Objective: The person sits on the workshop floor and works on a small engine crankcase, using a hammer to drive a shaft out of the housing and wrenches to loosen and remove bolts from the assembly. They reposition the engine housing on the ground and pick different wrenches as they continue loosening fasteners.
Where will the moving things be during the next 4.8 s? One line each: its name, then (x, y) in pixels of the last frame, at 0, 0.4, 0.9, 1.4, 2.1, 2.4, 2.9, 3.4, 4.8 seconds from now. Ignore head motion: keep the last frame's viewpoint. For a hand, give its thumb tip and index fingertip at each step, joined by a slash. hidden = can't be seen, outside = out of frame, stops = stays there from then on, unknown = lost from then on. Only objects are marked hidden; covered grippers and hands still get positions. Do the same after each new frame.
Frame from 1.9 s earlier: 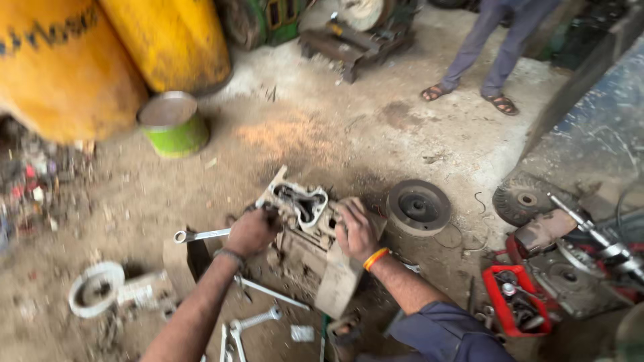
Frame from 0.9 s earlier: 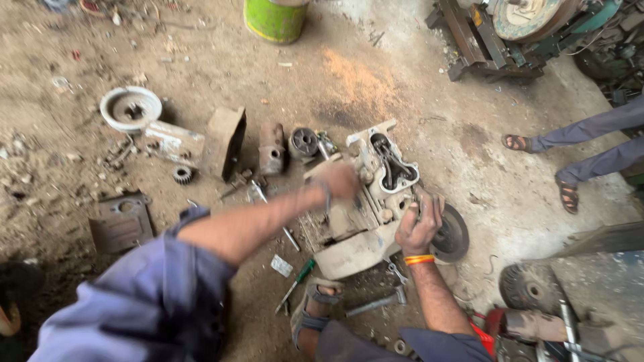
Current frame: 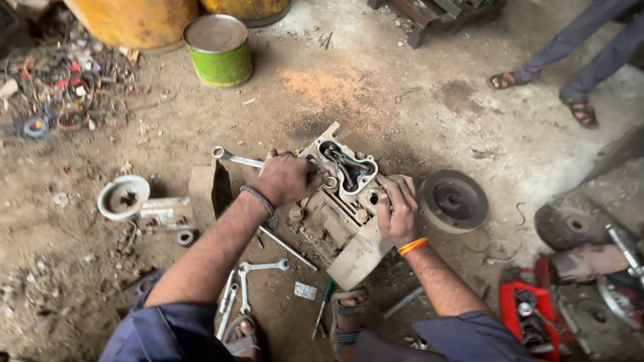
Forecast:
long silver ring spanner: (274, 167) (357, 238) (279, 184) (278, 196) (275, 203) (254, 181) (264, 167) (306, 232) (355, 244)
left hand: (323, 178)/(309, 178) (353, 180)/(359, 190) (328, 187)/(321, 184) (331, 180)/(320, 195) (319, 180)/(313, 190) (319, 177)/(306, 176) (327, 183)/(317, 186) (330, 186)/(328, 205) (352, 204)/(353, 216)

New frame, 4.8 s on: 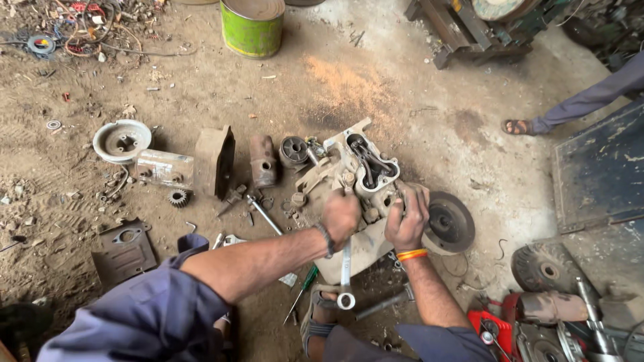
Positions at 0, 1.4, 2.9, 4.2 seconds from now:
long silver ring spanner: (347, 241) (312, 212) (286, 186) (277, 173)
left hand: (353, 202)/(351, 214) (355, 181)/(344, 194) (334, 167)/(322, 188) (339, 162)/(308, 186)

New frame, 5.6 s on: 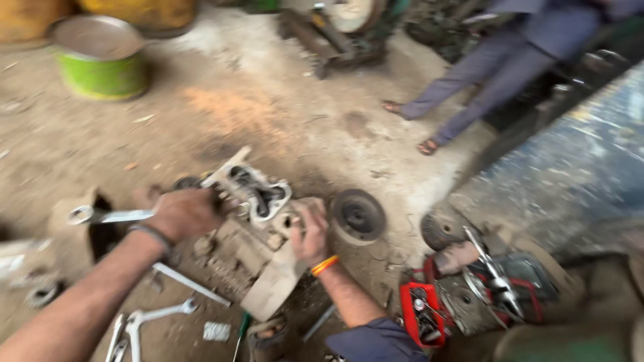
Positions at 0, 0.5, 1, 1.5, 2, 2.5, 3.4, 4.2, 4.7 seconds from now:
long silver ring spanner: (151, 213) (250, 274) (259, 281) (177, 225) (107, 241) (219, 236) (217, 206) (223, 205) (214, 204)
small dusty engine crankcase: (252, 239) (252, 239) (252, 239) (252, 239) (252, 239) (252, 239) (258, 241) (260, 233) (265, 231)
left hand: (236, 208)/(216, 216) (246, 227)/(253, 233) (249, 231)/(262, 240) (215, 180)/(198, 200) (150, 189)/(154, 232) (280, 237)/(256, 243) (273, 222)/(249, 202) (145, 156)/(165, 171) (136, 151)/(152, 173)
right hand: (299, 220)/(296, 204) (295, 219)/(293, 204) (294, 219)/(292, 205) (299, 219)/(297, 207) (307, 226)/(306, 214) (299, 216)/(297, 206) (282, 226)/(318, 182) (287, 221)/(319, 194) (278, 217)/(310, 184)

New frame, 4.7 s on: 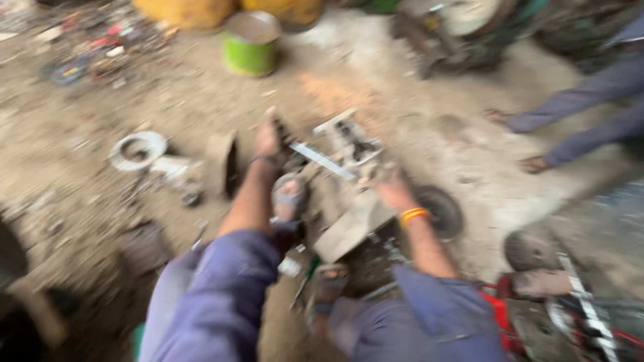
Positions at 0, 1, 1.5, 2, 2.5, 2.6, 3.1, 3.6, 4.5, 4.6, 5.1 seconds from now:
long silver ring spanner: (314, 156) (319, 159) (307, 165) (308, 170) (314, 200) (312, 201) (302, 187) (290, 185) (346, 231) (352, 233) (358, 232)
left hand: (271, 102)/(277, 121) (261, 119)/(277, 129) (248, 128)/(265, 138) (247, 150)/(267, 160) (301, 201)/(294, 196) (318, 201)/(315, 200) (334, 181)/(315, 183) (299, 186)/(274, 201) (349, 239)/(352, 254) (355, 235)/(363, 245) (356, 214)/(362, 219)
right hand: (361, 181)/(395, 161) (375, 176)/(386, 158) (371, 173)/(381, 157) (369, 171)/(380, 154) (368, 176)/(378, 156) (369, 177)/(377, 156) (369, 185)/(379, 165) (354, 188)/(372, 162) (348, 185)/(369, 161) (351, 183)/(369, 160) (357, 180)/(374, 158)

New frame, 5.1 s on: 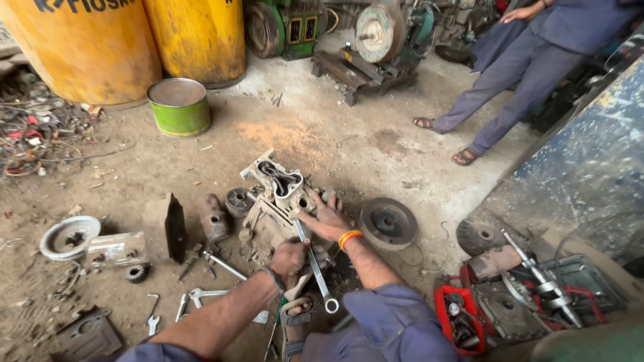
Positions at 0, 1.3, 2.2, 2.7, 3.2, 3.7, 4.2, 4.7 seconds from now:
long silver ring spanner: (313, 261) (269, 202) (277, 237) (359, 257) (297, 249) (272, 191) (268, 196) (358, 260)
small dusty engine crankcase: (284, 223) (301, 227) (300, 228) (294, 223) (299, 225) stops
left hand: (306, 244)/(313, 247) (294, 201)/(284, 197) (295, 257)/(273, 261) (357, 250)/(353, 263) (318, 238)/(314, 243) (298, 201)/(296, 199) (303, 207)/(291, 207) (347, 239)/(354, 244)
right hand: (298, 212)/(311, 188) (323, 212)/(337, 187) (322, 210)/(343, 185) (321, 211)/(335, 186) (331, 216)/(341, 189) (324, 215)/(337, 186) (323, 216)/(337, 185) (334, 211)/(354, 186)

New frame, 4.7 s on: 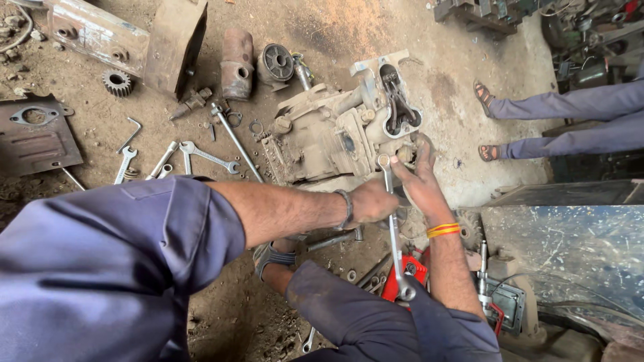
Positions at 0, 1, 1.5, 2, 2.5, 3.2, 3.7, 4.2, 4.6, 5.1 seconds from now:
long silver ring spanner: (393, 227) (339, 124) (393, 173) (487, 199) (449, 198) (426, 183) (424, 184) stops
left hand: (397, 202)/(396, 208) (373, 143)/(373, 139) (363, 180)/(363, 175) (372, 167)/(378, 160) (376, 171)/(383, 160) (359, 173)/(367, 155) (366, 176)/(365, 166) (359, 167)/(366, 157) (364, 177)/(379, 150) (387, 162)/(390, 152)
right hand: (394, 160)/(424, 142) (397, 160)/(427, 139) (399, 180)/(438, 158) (512, 175)/(475, 196) (478, 167)/(450, 184) (414, 165)/(415, 162) (410, 163)/(410, 165) stops

